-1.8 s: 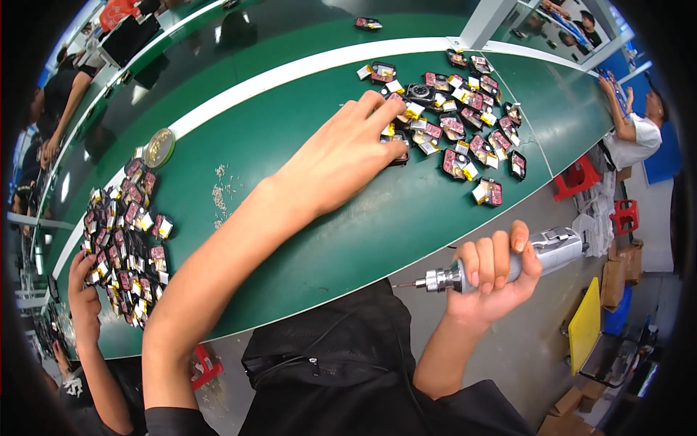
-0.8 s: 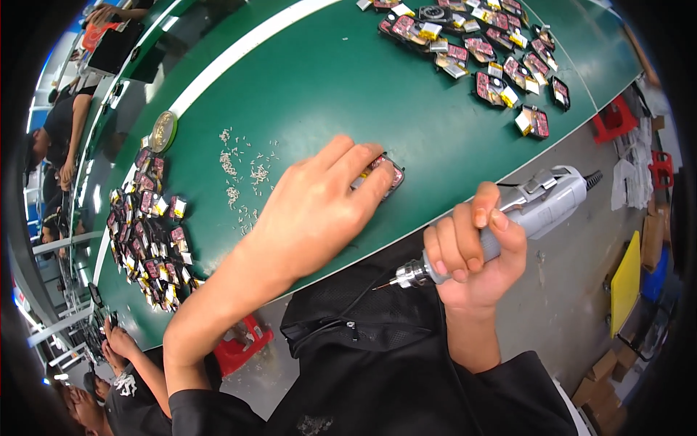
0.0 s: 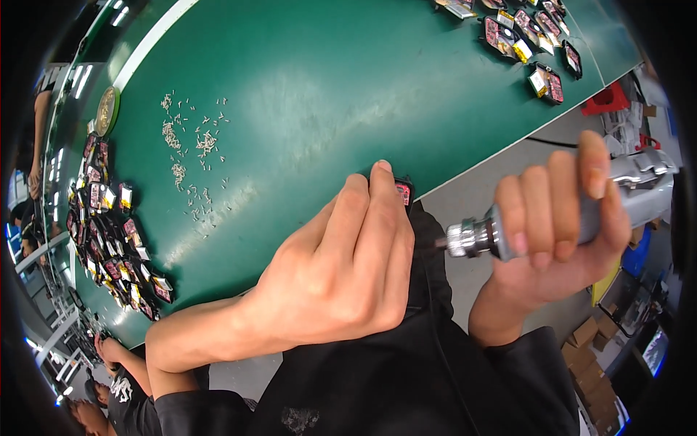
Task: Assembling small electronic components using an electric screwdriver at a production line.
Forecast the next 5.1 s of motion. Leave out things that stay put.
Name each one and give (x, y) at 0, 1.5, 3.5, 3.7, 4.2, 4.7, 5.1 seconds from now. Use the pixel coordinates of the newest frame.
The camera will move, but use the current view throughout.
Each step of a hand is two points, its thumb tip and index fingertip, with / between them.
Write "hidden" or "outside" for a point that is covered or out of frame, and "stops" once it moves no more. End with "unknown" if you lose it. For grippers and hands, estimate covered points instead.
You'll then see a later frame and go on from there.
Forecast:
silver electric screwdriver: (572, 213) (533, 174) (508, 149) (509, 150) (509, 158) (531, 225) (523, 229)
black casing with pink circuit board: (400, 194) (399, 203) hidden hidden hidden (118, 147) (118, 147)
left hand: (363, 210)/(377, 191) (348, 223)/(366, 200) (162, 100)/(154, 97) (158, 106)/(155, 102) (145, 137)/(140, 135) (284, 259)/(306, 257) (295, 264)/(311, 261)
right hand: (615, 182)/(598, 182) (619, 145)/(586, 122) (528, 120)/(511, 123) (528, 120)/(511, 123) (531, 121)/(516, 129) (626, 180)/(605, 164) (620, 190)/(597, 175)

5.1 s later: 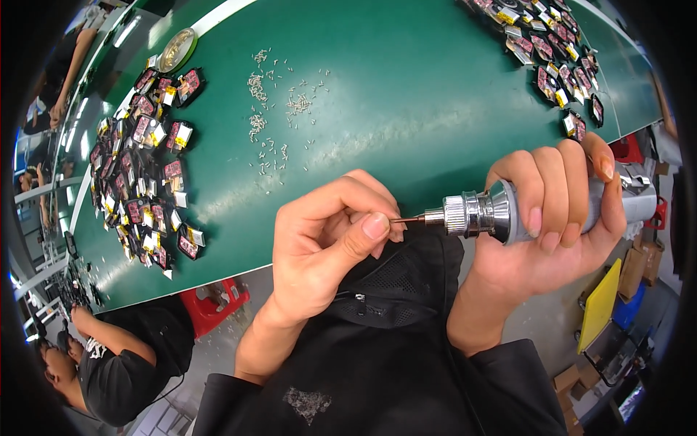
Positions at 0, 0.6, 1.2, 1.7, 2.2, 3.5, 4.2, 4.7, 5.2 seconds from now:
silver electric screwdriver: (566, 205) (565, 186) (529, 159) (541, 192) (509, 228) (558, 162) (558, 154) (557, 154) (561, 165)
black casing with pink circuit board: hidden hidden outside (442, 123) (453, 164) (449, 190) stops
tiny silver screw: (393, 220) (402, 196) (397, 192) (405, 227) (390, 269) (456, 172) (456, 175) (454, 174) hidden
left hand: (382, 221)/(394, 223) (307, 149)/(321, 117) outside (395, 172)/(424, 121) (421, 170)/(433, 152) (408, 205)/(432, 178) (412, 210)/(430, 176) (411, 212)/(430, 177) (411, 211)/(434, 182)
right hand: (622, 183)/(609, 169) (608, 159)/(607, 147) (541, 136)/(529, 138) (535, 172)/(521, 174) (503, 212)/(484, 216) (616, 146)/(594, 133) (612, 126)/(590, 113) (610, 125)/(592, 117) (607, 138)/(584, 146)

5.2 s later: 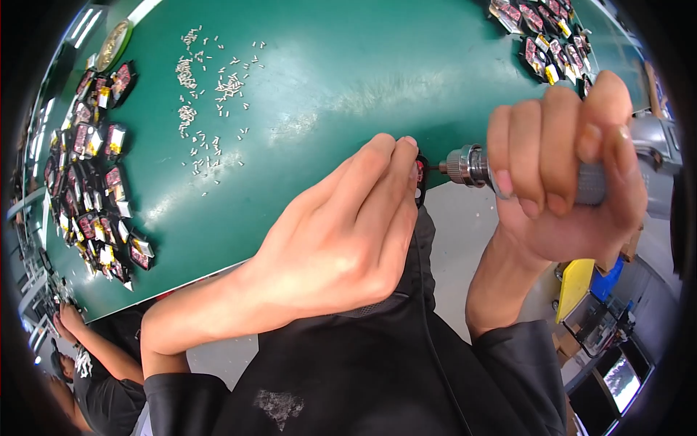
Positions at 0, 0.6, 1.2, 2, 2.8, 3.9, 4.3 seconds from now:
silver electric screwdriver: (566, 169) (619, 197) (622, 166) (548, 145) (544, 150) (552, 179) (565, 228)
tiny silver screw: hidden hidden hidden hidden hidden (286, 187) (343, 245)
left hand: (373, 202)/(398, 170) (374, 195)/(391, 170) (375, 207)/(413, 170) (78, 168)/(59, 139) (177, 56)/(188, 36) (272, 186)/(270, 181) (329, 245)/(343, 236)
right hand: (629, 146)/(599, 150) (614, 159)/(581, 149) (603, 139)/(563, 116) (571, 125)/(558, 121) (564, 132)/(554, 131) (597, 140)/(595, 142) (643, 213)/(635, 200)

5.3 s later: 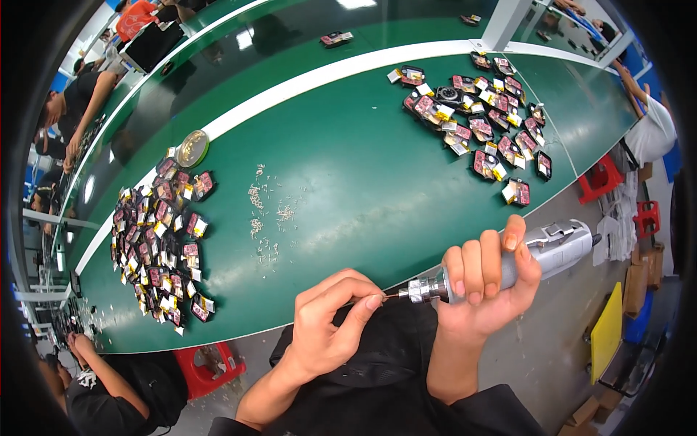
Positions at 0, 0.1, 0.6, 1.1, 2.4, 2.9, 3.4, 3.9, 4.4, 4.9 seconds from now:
silver electric screwdriver: (506, 265) (507, 263) (517, 252) (489, 229) (447, 284) (486, 268) (490, 222) (479, 223) (495, 232) (499, 241)
black casing with pink circuit board: (335, 39) (335, 39) (322, 40) (314, 41) (411, 249) (405, 248) stops
tiny silver screw: (384, 296) (391, 294) (394, 277) (380, 266) (356, 328) (398, 304) (407, 243) (403, 239) (406, 253) (412, 276)
left hand: (375, 295)/(374, 297) (380, 294)/(380, 296) (348, 253)/(350, 227) (319, 64)/(297, 48) (376, 270)/(397, 243) (374, 273)/(397, 242) (375, 265)/(389, 248) (382, 270)/(391, 250) (383, 273)/(394, 246) (383, 270)/(396, 243)
right hand: (527, 245)/(514, 243) (531, 241)/(520, 239) (543, 226)/(535, 228) (491, 212)/(481, 215) (430, 278)/(423, 281) (499, 264)/(482, 259) (528, 192)/(506, 190) (517, 199)/(496, 201) (536, 206)/(519, 205) (536, 213)/(525, 211)

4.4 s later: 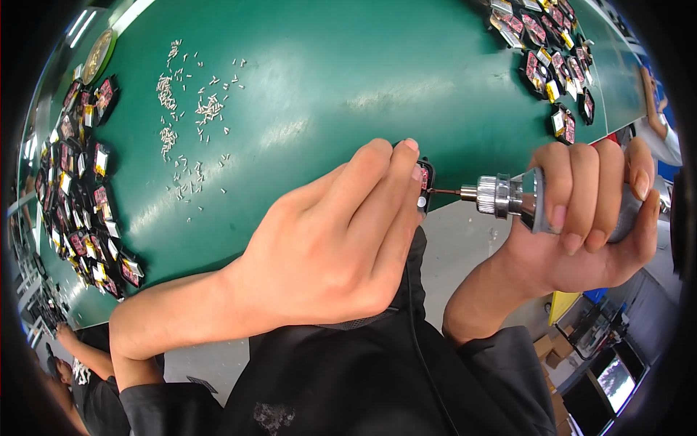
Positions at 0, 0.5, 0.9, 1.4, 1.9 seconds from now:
silver electric screwdriver: (588, 204) (573, 208) (572, 208) (573, 208) (566, 206)
tiny silver screw: (429, 190) (424, 220) stops
right hand: (656, 208)/(641, 192) (636, 202)/(623, 188) stops

